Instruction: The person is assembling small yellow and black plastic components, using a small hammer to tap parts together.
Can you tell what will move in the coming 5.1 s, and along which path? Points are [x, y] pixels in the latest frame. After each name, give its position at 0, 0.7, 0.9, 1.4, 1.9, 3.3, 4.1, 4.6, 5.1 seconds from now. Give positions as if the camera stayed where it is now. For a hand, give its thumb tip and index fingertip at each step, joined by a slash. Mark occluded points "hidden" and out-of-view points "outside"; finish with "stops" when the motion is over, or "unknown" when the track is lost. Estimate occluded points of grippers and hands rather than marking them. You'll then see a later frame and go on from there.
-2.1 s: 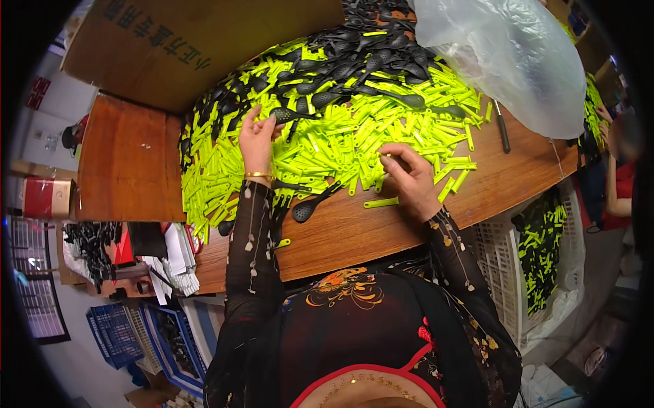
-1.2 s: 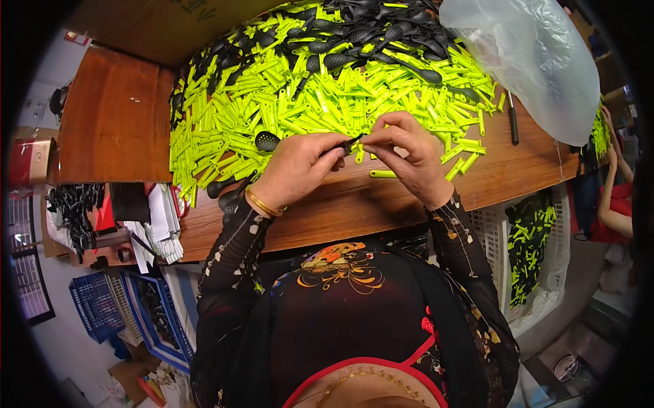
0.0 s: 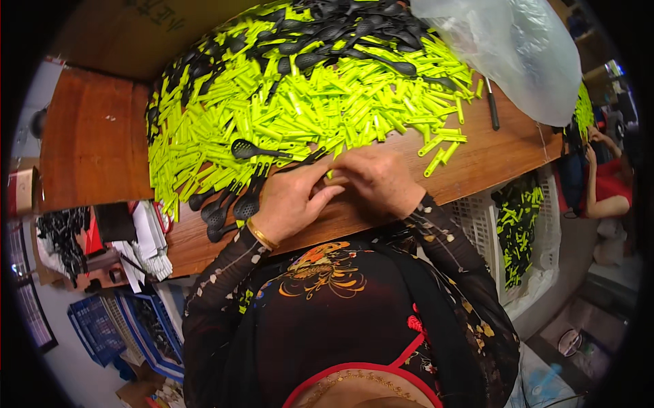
black slotted spoon head: [312, 186] [260, 166] [256, 169] hidden hidden hidden hidden hidden hidden
black slotted spoon head: hidden hidden hidden hidden [355, 46] [338, 126] [326, 146] [331, 141] [333, 154]
yellow plastic handle piece: [331, 174] [301, 163] hidden hidden hidden hidden hidden hidden hidden
yellow plastic handle piece: hidden hidden [425, 131] [439, 89] [424, 97] [404, 102] [377, 114] [385, 115] [375, 130]
left hand: [334, 185]/[332, 170] [287, 176]/[300, 151] [324, 183]/[345, 161] [385, 80]/[391, 69] [365, 56]/[369, 53] [347, 132]/[348, 122] [340, 144]/[342, 132] [342, 143]/[344, 133] [356, 153]/[347, 142]
right hand: [339, 175]/[340, 165] [468, 147]/[461, 133] [431, 137]/[427, 128] [423, 92]/[430, 84] [412, 97]/[415, 93] [382, 112]/[383, 104] [363, 128]/[362, 116] [371, 127]/[368, 117] [359, 140]/[360, 127]

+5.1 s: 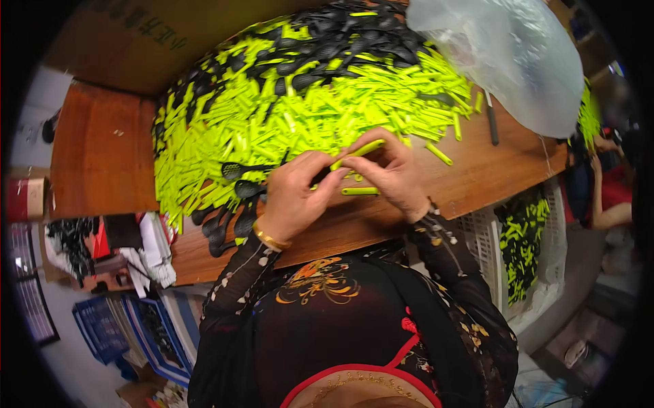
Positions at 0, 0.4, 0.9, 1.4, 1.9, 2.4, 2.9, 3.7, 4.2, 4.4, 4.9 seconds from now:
black slotted spoon head: [320, 177] [320, 191] [293, 169] hidden hidden hidden hidden hidden hidden hidden hidden
black slotted spoon head: hidden hidden [310, 80] [291, 69] [329, 143] [339, 159] [338, 171] hidden hidden hidden hidden
black slotted spoon head: [439, 99] [439, 99] [439, 99] [439, 99] [439, 99] [439, 99] [439, 99] [430, 99] [363, 144] [337, 157] [345, 176]
yellow plastic handle piece: [362, 152] [352, 177] [320, 170] hidden hidden hidden hidden hidden hidden hidden hidden
yellow plastic handle piece: hidden [441, 153] [433, 150] [408, 142] [397, 134] [365, 147] [360, 165] [370, 154] hidden hidden hidden
left hand: [343, 176]/[334, 165] [339, 192]/[335, 182] [316, 168]/[317, 156] [307, 88]/[306, 80] [333, 147]/[339, 132] [336, 166]/[352, 138] [332, 180]/[348, 158] [367, 164]/[372, 150] [363, 141]/[375, 139] [329, 132]/[344, 131] [349, 159]/[358, 151]
right hand: [346, 163]/[348, 150] [341, 183]/[341, 171] [429, 153]/[434, 151] [407, 149]/[408, 143] [391, 140]/[393, 134] [372, 153]/[371, 144] [360, 166]/[359, 157] [429, 104]/[429, 99] [369, 151]/[368, 142] [390, 152]/[391, 142] [394, 150]/[397, 147]

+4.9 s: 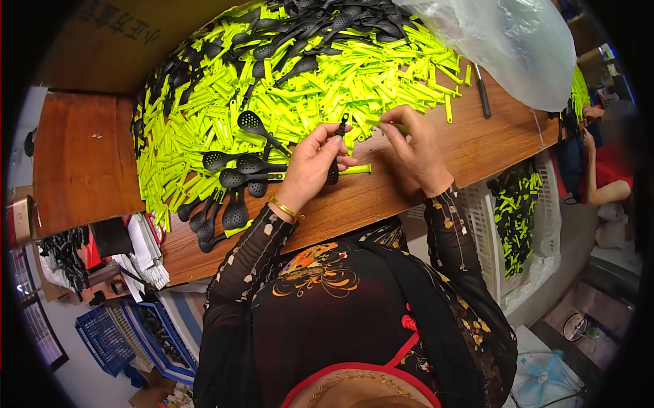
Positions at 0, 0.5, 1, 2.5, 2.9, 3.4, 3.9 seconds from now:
black slotted spoon head: hidden hidden hidden [296, 60] [277, 78] [291, 105] [280, 122]
yellow plastic handle piece: [393, 125] [385, 132] [361, 144] hidden hidden hidden hidden
yellow plastic handle piece: hidden hidden hidden [444, 82] [414, 100] [360, 117] [358, 123]
left hand: [338, 137]/[347, 128] [341, 145]/[345, 135] [345, 156]/[350, 150] [300, 69]/[296, 55] [283, 68]/[285, 59] [304, 111]/[308, 102] [297, 117]/[307, 107]
right hand: [386, 125]/[389, 122] [374, 137]/[365, 115] [368, 146]/[363, 136] [440, 86]/[442, 81] [415, 94]/[410, 82] [347, 119]/[340, 108] [341, 129]/[345, 116]

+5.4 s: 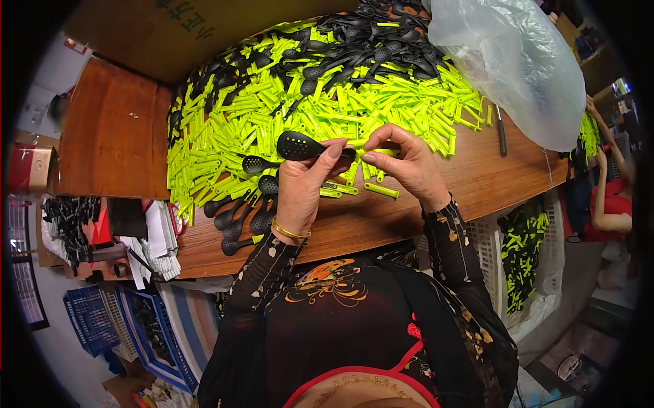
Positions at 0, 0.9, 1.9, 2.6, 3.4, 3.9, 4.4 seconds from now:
black slotted spoon head: [311, 149] [283, 166] [279, 168] [303, 177] [324, 217] [320, 206] [314, 196]
yellow plastic handle piece: [378, 153] [342, 163] [340, 166] [368, 170] [328, 168] [315, 161] [304, 153]
left hand: [330, 147]/[339, 140] [297, 163]/[310, 154] [305, 164]/[311, 156] [301, 186]/[339, 165] [333, 193]/[339, 181] [321, 182]/[326, 169] [311, 171]/[316, 160]
right hand: [363, 158]/[367, 149] [332, 168]/[334, 156] [330, 166]/[322, 157] [364, 177]/[358, 169] [393, 165]/[390, 153] [367, 114]/[358, 108] [351, 100]/[350, 96]

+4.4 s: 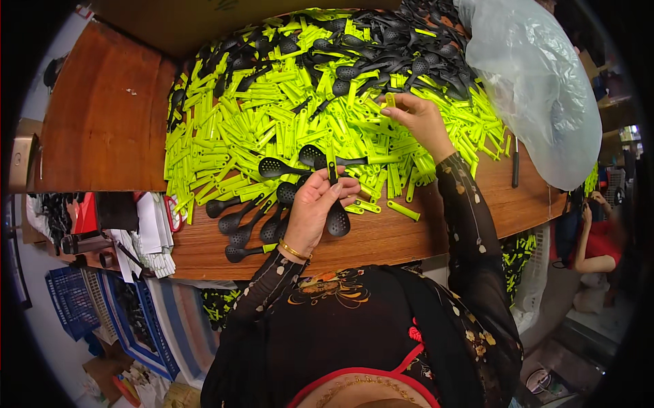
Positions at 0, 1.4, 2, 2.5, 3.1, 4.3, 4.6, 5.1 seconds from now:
small hammer with black grip: [516, 162] [516, 162] [516, 162] [516, 162] [516, 162] [512, 163] [507, 187] [388, 241]
black slotted spoon head: [336, 209] [358, 256] [345, 242] [344, 245] [341, 234] [330, 237] [320, 236] [323, 237]
yellow plastic handle piece: [331, 161] [361, 209] [358, 199] [362, 198] [375, 208] [361, 227] [355, 228] [356, 224]
yellow plastic handle cover: [389, 101] [361, 209] [376, 188] [362, 199] [375, 207] [361, 226] [355, 227] [356, 224]
left hand: [338, 182]/[342, 170] [359, 220]/[366, 211] [358, 216]/[364, 201] [358, 214]/[364, 204] [359, 225]/[363, 213] [336, 243]/[349, 224] [332, 237]/[337, 224] [331, 241]/[336, 234]
right hand: [385, 109]/[383, 104] [362, 194]/[355, 180] [387, 182]/[390, 163] [371, 191]/[371, 176] [379, 208]/[370, 204] [508, 170]/[516, 159] [505, 199]/[506, 187] [403, 255]/[398, 241]

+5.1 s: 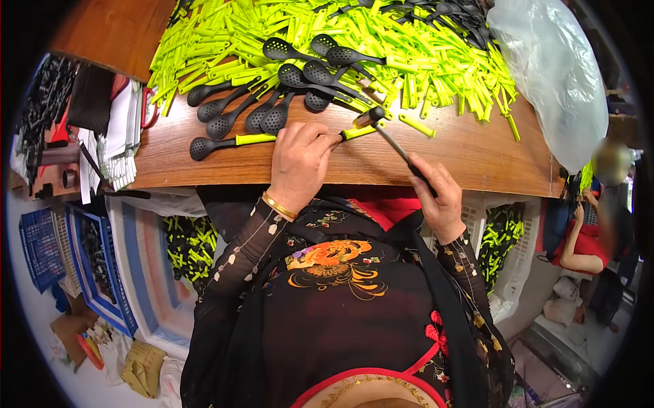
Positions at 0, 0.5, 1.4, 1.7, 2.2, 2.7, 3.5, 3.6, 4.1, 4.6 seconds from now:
small hammer with black grip: [400, 150] [407, 138] [417, 135] [400, 157] [378, 175] [440, 132] [466, 138] [466, 139] [468, 140] [382, 152]
black slotted spoon head: [319, 142] [317, 142] [315, 159] [307, 165] [306, 166] [303, 168] hidden hidden hidden hidden
yellow plastic handle piece: [361, 131] [361, 130] [362, 134] [351, 150] [350, 148] [351, 153] hidden hidden hidden hidden
yellow plastic handle cover: [361, 131] [361, 130] [362, 134] [351, 150] [350, 148] [351, 153] hidden hidden hidden hidden
black slotted spoon with yellow handle: [234, 142] [234, 142] [234, 142] [234, 142] [234, 142] [234, 142] [234, 142] [234, 142] [235, 142] [278, 170]
left hand: [328, 148]/[335, 140] [331, 145]/[334, 139] [330, 155]/[332, 143] [318, 170]/[325, 156] [315, 172]/[323, 157] [311, 171]/[317, 156] [195, 257]/[189, 255] [211, 253]/[201, 253] [230, 158]/[226, 140] [273, 181]/[270, 169]
right hand: [411, 179]/[409, 156] [417, 172]/[418, 150] [421, 171]/[425, 150] [413, 185]/[416, 165] [401, 196]/[398, 180] [444, 166]/[446, 145] [459, 155]/[469, 136] [458, 157]/[470, 138] [460, 156]/[471, 137] [403, 184]/[406, 152]

